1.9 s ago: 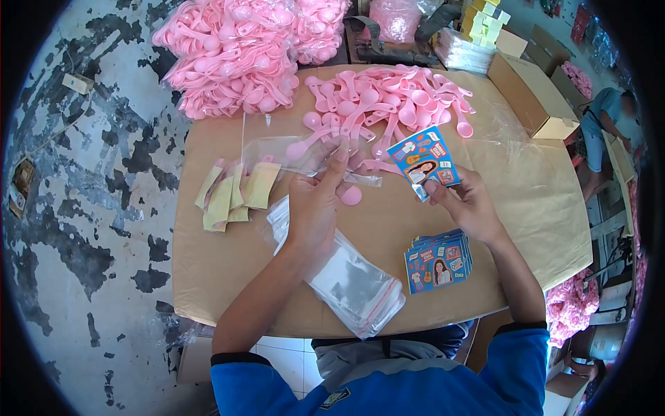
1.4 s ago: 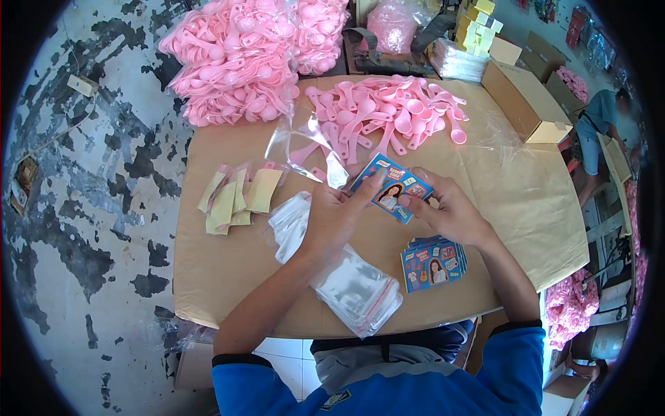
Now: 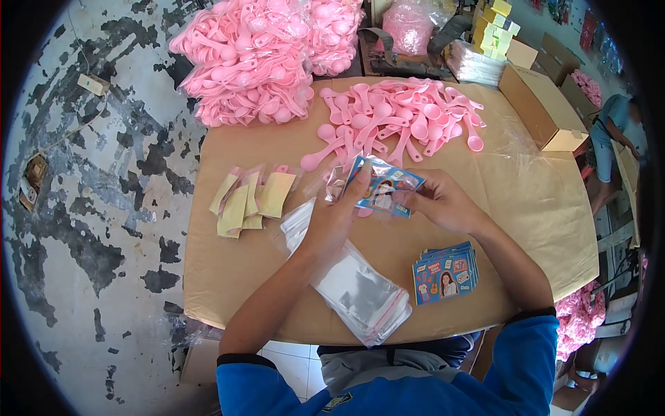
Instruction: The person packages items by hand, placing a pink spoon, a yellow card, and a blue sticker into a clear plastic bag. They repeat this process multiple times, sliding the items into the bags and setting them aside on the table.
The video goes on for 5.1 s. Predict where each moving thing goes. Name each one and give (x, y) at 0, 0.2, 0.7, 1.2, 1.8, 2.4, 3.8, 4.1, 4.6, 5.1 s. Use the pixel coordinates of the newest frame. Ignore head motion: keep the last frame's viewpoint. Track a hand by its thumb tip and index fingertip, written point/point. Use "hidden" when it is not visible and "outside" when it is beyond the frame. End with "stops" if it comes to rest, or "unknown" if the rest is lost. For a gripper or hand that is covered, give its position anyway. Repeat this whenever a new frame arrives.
blue sticker card with yellow back: (383, 187) (376, 189) (361, 196) (321, 172) (307, 166) (325, 171) (393, 218) (398, 230) (397, 226) (383, 210)
clear plastic bag: (353, 185) (374, 191) (380, 197) (344, 170) (330, 161) (346, 168) (396, 196) (401, 211) (403, 201) (385, 190)
pink plastic spoon: hidden hidden hidden hidden (437, 139) (396, 170) (405, 192) (411, 206) (414, 202) (398, 183)
left hand: (362, 168)/(371, 161) (384, 182)/(386, 165) (391, 201)/(386, 163) (346, 167)/(337, 145) (317, 152)/(314, 137) (338, 158)/(337, 142) (379, 185)/(385, 171) (383, 198)/(389, 165) (382, 192)/(386, 159) (378, 179)/(386, 175)
right hand: (397, 196)/(386, 190) (390, 200)/(378, 191) (387, 182)/(375, 180) (404, 189)/(402, 177) (449, 134)/(430, 133) (417, 173)/(406, 162) (420, 159)/(415, 149) (408, 179)/(402, 161) (450, 131)/(449, 132) (538, 101)/(533, 91)

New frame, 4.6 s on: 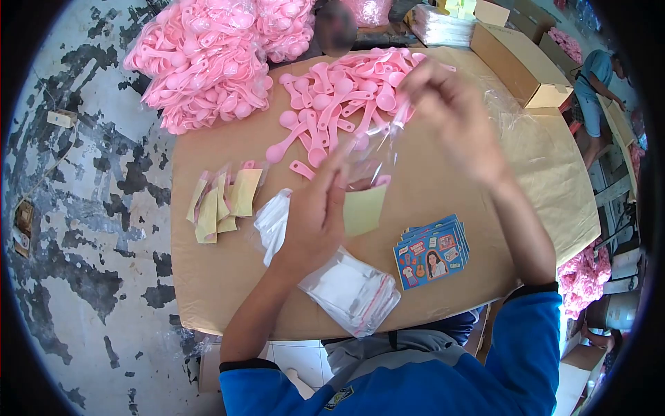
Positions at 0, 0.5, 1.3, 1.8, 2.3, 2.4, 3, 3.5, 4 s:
blue sticker card with yellow back: (364, 210) (351, 193) (352, 194) (357, 196) (352, 191) (325, 178) (252, 196) (213, 207) (213, 207)
clear plastic bag: (367, 182) (351, 171) (350, 179) (356, 190) (352, 185) (325, 173) (252, 194) (213, 207) (213, 207)
pink plastic spoon: (376, 182) (363, 162) (348, 160) (353, 176) hidden hidden hidden (214, 230) (214, 230)
clear plastic bag: hidden hidden hidden hidden hidden hidden (322, 266) (342, 251) (344, 202)
left hand: (341, 176)/(342, 138) (340, 161)/(350, 154) (335, 161)/(344, 150) (325, 180)/(341, 175) (344, 182)/(324, 185) (318, 170)/(298, 174) (227, 165)/(222, 151) (327, 326)/(337, 306) (343, 186)/(367, 171)
right hand: (407, 95)/(407, 97) (513, 54)/(506, 45) (366, 164)/(355, 151) (394, 162)/(381, 167) (370, 167)/(361, 143) (353, 174)/(351, 147) (353, 273)/(367, 255) (362, 227)/(370, 226) (391, 171)/(399, 185)

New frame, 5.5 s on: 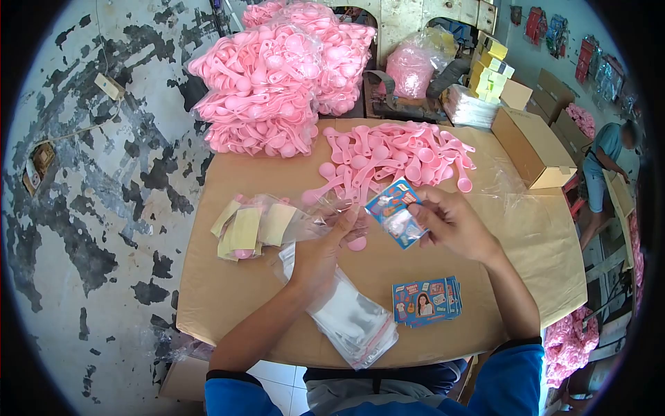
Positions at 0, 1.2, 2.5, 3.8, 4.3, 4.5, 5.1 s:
clear plastic bag: (317, 220) (325, 227) (347, 233) (301, 192) (314, 199) (304, 195) (347, 198)
blue sticker card with yellow back: (399, 213) (375, 231) (324, 231) (272, 193) (290, 199) (279, 196) (324, 199)
pink plastic spoon: (353, 240) (353, 240) (353, 240) (353, 240) (352, 227) (377, 175) (367, 186)
left hand: (351, 209)/(352, 202) (377, 229)/(376, 219) (375, 244)/(368, 205) (306, 190)/(294, 172) (325, 200)/(312, 179) (306, 189)/(298, 172) (332, 200)/(331, 183)
right hand: (415, 211)/(408, 212) (390, 234)/(384, 225) (372, 229)/(371, 236) (377, 233)/(382, 221) (368, 235)/(362, 223) (395, 185)/(388, 179) (397, 186)/(389, 179)

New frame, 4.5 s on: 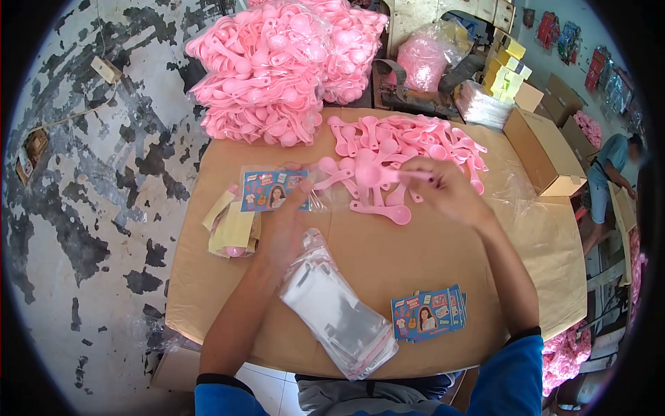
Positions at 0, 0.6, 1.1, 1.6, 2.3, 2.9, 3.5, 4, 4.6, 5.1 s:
clear plastic bag: (303, 190) (353, 197) (418, 213) (387, 236) (381, 254) (367, 240) (389, 251) (387, 251) (387, 259) (377, 243)
blue sticker card with yellow back: (275, 191) (327, 199) (359, 229) (388, 256) (379, 278) (366, 261) (387, 268) (386, 263) (386, 267) (375, 252)
pink plastic spoon: (391, 175) (384, 195) (418, 217) (384, 228) (378, 248) (361, 233) (388, 243) (390, 235) (389, 239) (374, 226)
left hand: (306, 185)/(297, 165) (336, 199)/(335, 179) (402, 263)/(387, 195) (387, 236)/(396, 224) (368, 235)/(377, 209) (354, 201)/(370, 204) (377, 222)/(391, 210) (379, 228)/(389, 217) (361, 234)/(373, 230) (364, 234)/(355, 219)
right hand: (406, 185)/(398, 177) (413, 189)/(403, 180) (429, 201)/(428, 209) (394, 208)/(392, 198) (393, 217)/(387, 202) (542, 191)/(532, 193) (391, 253)/(385, 228) (404, 232)/(396, 217) (420, 238)/(407, 240) (396, 246)/(401, 218)

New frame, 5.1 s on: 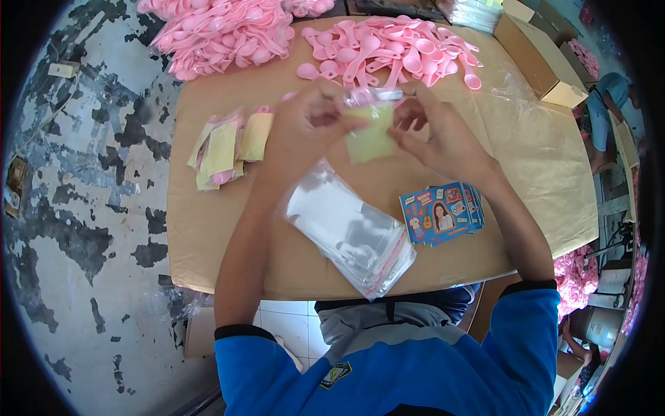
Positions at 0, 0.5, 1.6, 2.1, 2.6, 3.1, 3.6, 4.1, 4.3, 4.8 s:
clear plastic bag: (372, 125) (223, 149) (215, 146) stops
blue sticker card with yellow back: (371, 132) (222, 157) (211, 144) stops
pink plastic spoon: (364, 102) (222, 151) (217, 147) stops
clear plastic bag: hidden (339, 220) (353, 130) (292, 101) (305, 104) (365, 127) (347, 111) (312, 98) (306, 96) (326, 98)
blue sticker card with yellow back: (434, 213) (434, 213) (439, 211) (419, 115) (386, 130) (370, 122) (297, 115) (263, 99) (258, 99) (280, 105)
pink plastic spoon: (380, 102) (380, 102) (380, 102) (380, 102) (380, 102) (380, 102) (374, 106) (370, 108) (369, 87) (360, 77)
left hand: (356, 122)/(343, 107) (232, 127)/(228, 107) (362, 101)/(375, 97) (342, 96)/(339, 89) (369, 107)/(360, 92) (362, 99)/(363, 75) (360, 118)/(338, 83) (316, 92)/(297, 61) (308, 87)/(290, 58) (307, 87)/(306, 64)
right hand: (396, 131)/(396, 101) (368, 213)/(382, 210) (444, 204)/(445, 181) (428, 116)/(415, 114) (400, 142)/(393, 138) (387, 139)/(377, 136) (411, 82)/(395, 105) (386, 118)/(385, 106) (390, 102)/(393, 95) (390, 63)/(367, 84)

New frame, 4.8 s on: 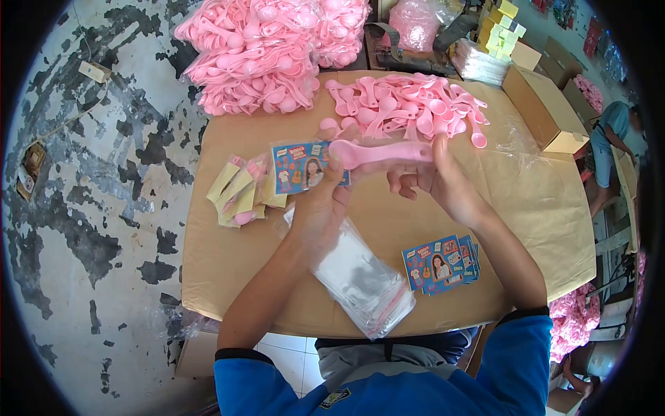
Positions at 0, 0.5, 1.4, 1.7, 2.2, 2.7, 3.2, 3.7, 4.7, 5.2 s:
clear plastic bag: (348, 162) (444, 132) (403, 197) (397, 197) (396, 213) (390, 198) (393, 214) (373, 185) (383, 191) (387, 198)
blue sticker card with yellow back: (310, 166) (414, 131) (404, 216) (395, 216) (393, 236) (386, 227) (389, 239) (373, 209) (382, 201) (386, 204)
pink plastic spoon: (380, 154) (473, 134) (396, 192) (389, 197) (391, 215) (379, 203) (389, 215) (374, 180) (380, 174) (387, 175)
left hand: (335, 156)/(334, 130) (329, 139)/(336, 129) (398, 192)/(407, 167) (376, 174)/(386, 157) (387, 192)/(392, 166) (374, 174)/(380, 162) (381, 192)/(388, 169) (365, 163)/(373, 149) (368, 165)/(378, 157) (366, 178)/(376, 167)
right hand: (406, 144)/(385, 160) (475, 128)/(471, 126) (414, 158)/(412, 145) (409, 171)/(400, 157) (402, 177)/(401, 161) (420, 165)/(419, 150) (401, 164)/(408, 159) (519, 134)/(516, 137) (395, 177)/(385, 165) (409, 174)/(396, 165)

